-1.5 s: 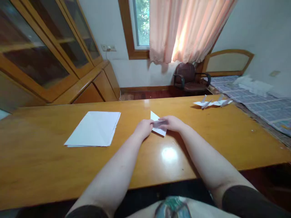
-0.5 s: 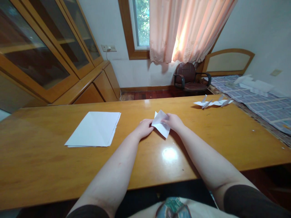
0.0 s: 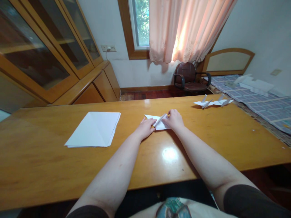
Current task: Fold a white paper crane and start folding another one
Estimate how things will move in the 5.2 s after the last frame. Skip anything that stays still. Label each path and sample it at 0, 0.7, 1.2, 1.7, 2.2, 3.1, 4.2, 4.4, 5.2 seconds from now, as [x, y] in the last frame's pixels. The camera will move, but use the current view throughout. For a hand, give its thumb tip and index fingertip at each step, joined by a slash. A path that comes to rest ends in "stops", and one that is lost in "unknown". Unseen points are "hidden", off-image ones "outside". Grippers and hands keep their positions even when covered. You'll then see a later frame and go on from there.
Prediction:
right hand: [164, 118]/[168, 114] [156, 131]/[156, 128] [155, 128]/[156, 128] [156, 125]/[157, 128] [155, 126]/[156, 128] [158, 123]/[160, 125] [164, 127]/[168, 125] [164, 127]/[169, 125] [166, 123]/[169, 121]

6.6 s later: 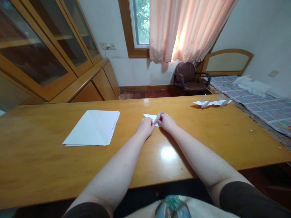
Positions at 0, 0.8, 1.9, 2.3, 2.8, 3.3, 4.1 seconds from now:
partly folded white origami paper: [156, 120] [156, 119] [160, 129] [161, 130] stops
left hand: [152, 124]/[152, 126] [152, 124]/[151, 124] [154, 125]/[157, 125] [155, 126]/[158, 127] [156, 126]/[159, 125] [156, 126]/[158, 127] [157, 123]/[159, 123]
right hand: [158, 121]/[159, 121] [155, 126]/[153, 125] [157, 125]/[155, 121] [157, 126]/[155, 125] [157, 123]/[156, 123] [159, 120]/[157, 121] [157, 121]/[159, 122]

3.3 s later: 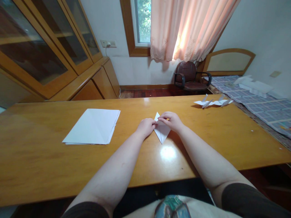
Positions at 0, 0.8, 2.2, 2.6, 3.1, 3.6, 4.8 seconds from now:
partly folded white origami paper: [161, 129] [162, 131] [163, 135] stops
left hand: [156, 125]/[158, 126] [158, 122]/[160, 122] stops
right hand: [159, 119]/[157, 120] [157, 120]/[160, 122] [157, 128]/[158, 128] stops

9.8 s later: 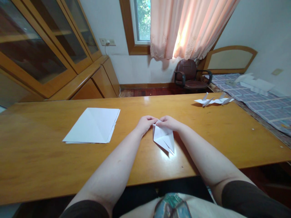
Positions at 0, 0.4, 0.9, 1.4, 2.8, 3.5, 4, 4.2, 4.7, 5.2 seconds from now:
partly folded white origami paper: [164, 136] [164, 136] [164, 136] [164, 136] [164, 131] [162, 131] [158, 125] [159, 125] [159, 123] [158, 121]
right hand: [156, 125]/[159, 128] [157, 125]/[159, 127] [157, 125]/[160, 128] [157, 125]/[160, 128] [159, 123]/[160, 124] [158, 121]/[160, 123] [161, 121]/[162, 121] [162, 121]/[163, 122] [162, 120]/[163, 121] [162, 118]/[163, 119]

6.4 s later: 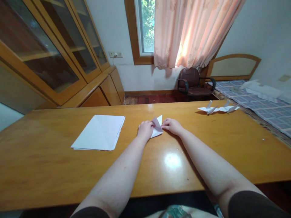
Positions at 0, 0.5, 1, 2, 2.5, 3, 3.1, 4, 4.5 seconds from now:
partly folded white origami paper: [157, 126] [158, 123] [158, 120] [159, 121] [159, 121] [160, 121] [160, 121] [157, 126] [156, 125]
left hand: [153, 126]/[155, 126] [159, 128]/[159, 123] [160, 128]/[158, 128] [155, 127]/[156, 123] [157, 129]/[159, 122] [160, 132]/[160, 123] [160, 132]/[160, 123] [158, 129]/[158, 128] [161, 129]/[159, 130]
right hand: [161, 127]/[161, 127] [162, 127]/[161, 127] [161, 127]/[162, 126] [160, 127]/[162, 126] [162, 125]/[163, 124] [161, 126]/[165, 123] [161, 127]/[165, 123] [161, 126]/[162, 127] [160, 128]/[162, 126]

